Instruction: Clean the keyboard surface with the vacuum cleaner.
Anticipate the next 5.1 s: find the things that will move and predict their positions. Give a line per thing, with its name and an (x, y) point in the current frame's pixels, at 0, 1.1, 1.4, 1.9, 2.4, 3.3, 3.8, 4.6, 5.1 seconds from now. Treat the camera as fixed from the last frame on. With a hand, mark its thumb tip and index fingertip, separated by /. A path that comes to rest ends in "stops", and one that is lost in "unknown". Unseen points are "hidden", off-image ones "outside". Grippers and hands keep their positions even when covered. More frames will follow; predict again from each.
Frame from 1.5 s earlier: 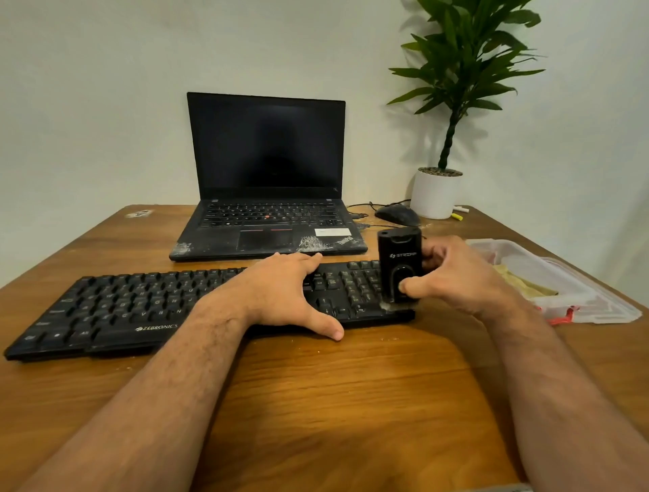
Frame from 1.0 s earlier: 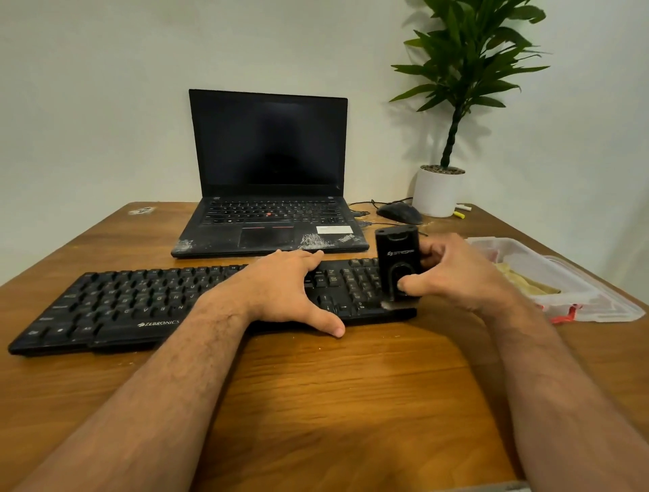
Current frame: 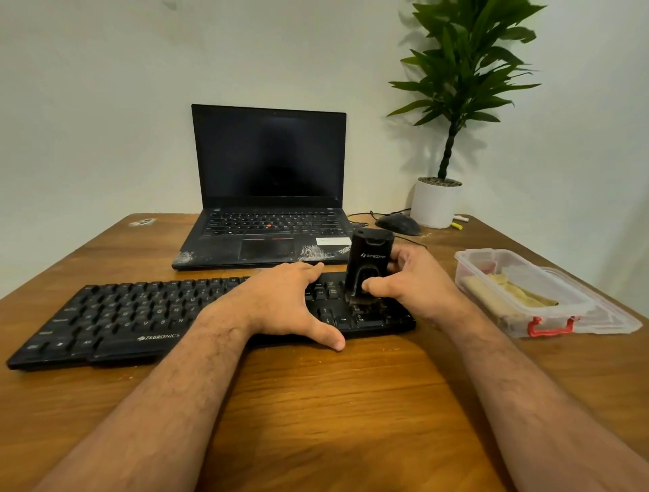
small black keyboard vacuum brush: (369, 266) (368, 254) (365, 265) (355, 284) (363, 280) (386, 254) (383, 254) (397, 250) (455, 323)
left hand: (344, 346)/(325, 259) (323, 350)/(312, 252) (321, 352)/(314, 249) (322, 350)/(311, 255) (326, 346)/(308, 256) (327, 345)/(309, 257) (325, 344)/(310, 256) (355, 317)/(326, 250) (401, 318)/(386, 283)
right hand: (363, 287)/(359, 259) (359, 265)/(363, 243) (357, 283)/(356, 255) (352, 309)/(340, 277) (359, 304)/(349, 274) (375, 276)/(377, 255) (373, 272)/(376, 251) (388, 251)/(387, 247) (460, 307)/(452, 304)

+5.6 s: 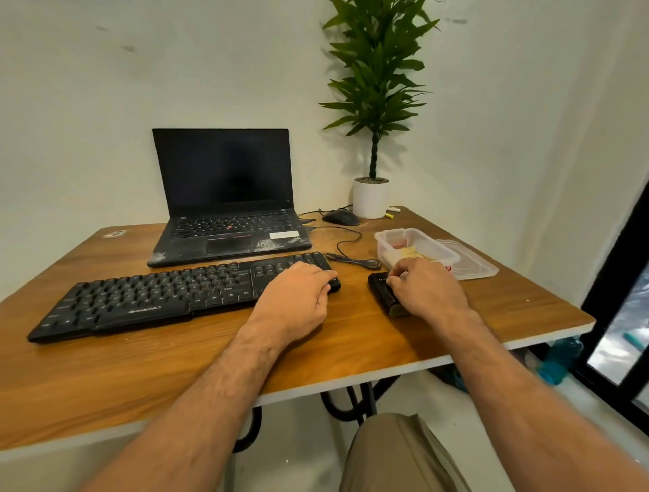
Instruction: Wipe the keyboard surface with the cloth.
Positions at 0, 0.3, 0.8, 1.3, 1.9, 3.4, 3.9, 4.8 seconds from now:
yellow cleaning cloth: (410, 254) (406, 252) (399, 250) (393, 247) (313, 243) (76, 275) (64, 281) (78, 285)
left hand: (329, 281)/(336, 264) (339, 275)/(349, 258) (349, 257)/(356, 239) (345, 257)/(351, 241) (283, 215)/(307, 224) (66, 288)/(71, 283) (63, 297)/(72, 285) (66, 294)/(76, 284)
right hand: (388, 274)/(387, 272) (399, 256)/(398, 249) (400, 263)/(401, 254) (397, 255)/(404, 249) (332, 238)/(316, 240) (83, 277)/(72, 271) (85, 289)/(60, 286) (104, 287)/(60, 281)

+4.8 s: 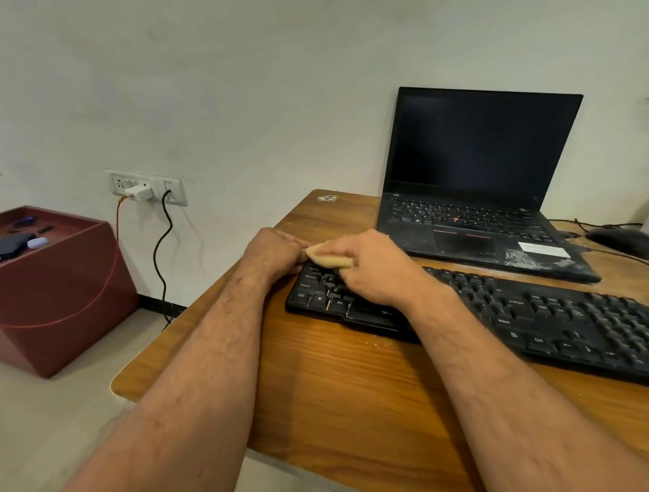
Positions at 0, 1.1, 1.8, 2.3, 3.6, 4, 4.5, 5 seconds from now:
yellow cleaning cloth: (330, 258) (328, 276) (357, 286) (350, 260) (333, 284) (357, 271) (350, 275) (361, 271)
left hand: (304, 257)/(315, 250) (303, 248)/(316, 242) (305, 247)/(316, 245) (306, 245)/(316, 241) (306, 246)/(318, 243) (310, 245)/(318, 241) (310, 247)/(319, 242) (315, 240)/(316, 236)
right hand: (349, 266)/(311, 247) (357, 283)/(306, 278) (389, 293)/(346, 295) (345, 260)/(330, 251) (365, 299)/(314, 295) (383, 283)/(337, 267) (373, 283)/(339, 274) (381, 276)/(349, 269)

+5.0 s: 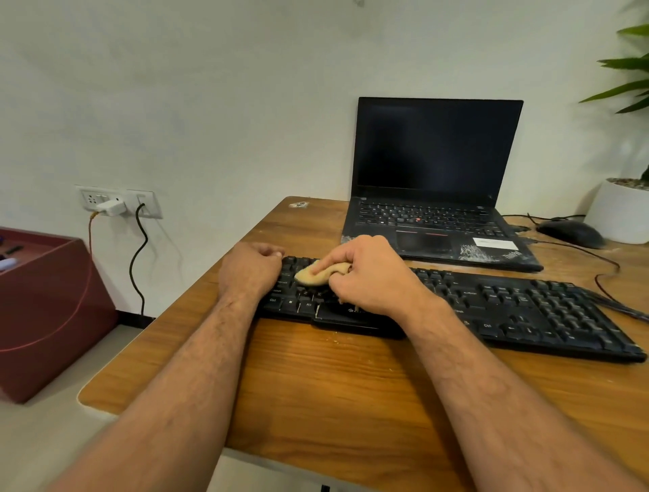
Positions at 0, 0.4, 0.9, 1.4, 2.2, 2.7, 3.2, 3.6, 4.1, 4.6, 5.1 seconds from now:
yellow cleaning cloth: (320, 273) (340, 280) (338, 297) (328, 262) (326, 277) (325, 300) (333, 272) (352, 253) (339, 258) (328, 292) (347, 263)
left hand: (281, 246)/(282, 243) (324, 333)/(302, 230) (322, 341)/(300, 232) (336, 331)/(312, 227) (337, 340)/(317, 225) (334, 342)/(316, 224) (341, 328)/(310, 226) (339, 329)/(308, 227) (340, 337)/(307, 228) (339, 336)/(306, 227) (354, 327)/(316, 223)
right hand: (339, 277)/(309, 272) (359, 281)/(330, 282) (366, 303)/(328, 304) (338, 268)/(313, 254) (348, 283)/(311, 269) (351, 305)/(304, 307) (356, 280)/(316, 270) (362, 260)/(353, 255) (357, 270)/(329, 244) (356, 309)/(311, 305) (367, 271)/(335, 255)

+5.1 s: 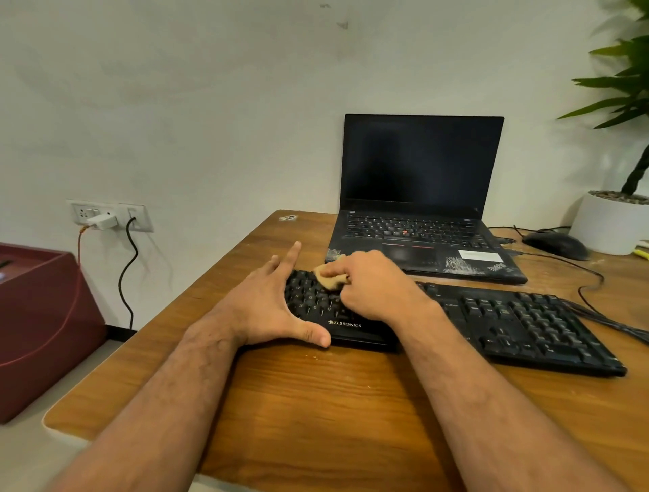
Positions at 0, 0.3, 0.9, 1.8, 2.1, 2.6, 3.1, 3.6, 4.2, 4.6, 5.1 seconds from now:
yellow cleaning cloth: (330, 277) (323, 272) (328, 306) (343, 272) (334, 273) (325, 306) (341, 265) (334, 282) (330, 288) (325, 308) (355, 313)
left hand: (332, 343)/(299, 238) (331, 345)/(304, 236) (327, 355)/(308, 236) (332, 336)/(303, 234) (330, 349)/(308, 236) (330, 353)/(308, 234) (332, 342)/(306, 236) (333, 341)/(309, 237) (337, 344)/(314, 236) (335, 350)/(314, 237) (333, 348)/(313, 239)
right hand: (349, 285)/(318, 269) (343, 282)/(315, 259) (356, 308)/(315, 310) (350, 278)/(340, 270) (346, 285)/(328, 267) (336, 309)/(310, 312) (347, 264)/(338, 252) (345, 285)/(321, 271) (351, 290)/(321, 282) (353, 315)/(313, 317) (378, 310)/(347, 321)

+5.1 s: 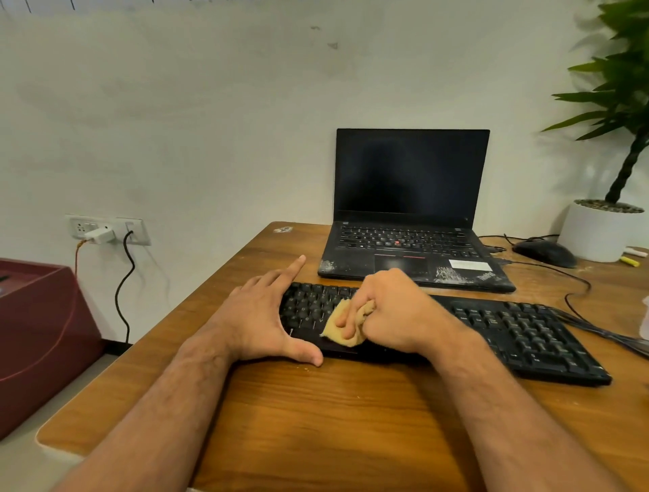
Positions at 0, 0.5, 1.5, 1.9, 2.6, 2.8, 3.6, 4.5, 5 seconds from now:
yellow cleaning cloth: (345, 324) (343, 280) (316, 317) (336, 288) (333, 307) (340, 311) (361, 329) (373, 285) (379, 281)
left hand: (323, 359)/(305, 251) (324, 351)/(303, 252) (323, 359)/(306, 252) (323, 355)/(308, 266) (324, 361)/(305, 259) (324, 360)/(305, 258) (323, 362)/(307, 259) (339, 351)/(322, 257) (342, 354)/(326, 255)
right hand: (368, 321)/(337, 333) (356, 289)/(337, 280) (334, 318)/(306, 323) (330, 291)/(320, 288) (359, 315)/(316, 307) (366, 313)/(327, 316) (383, 325)/(355, 339) (386, 293)/(375, 284) (391, 289)/(379, 280)

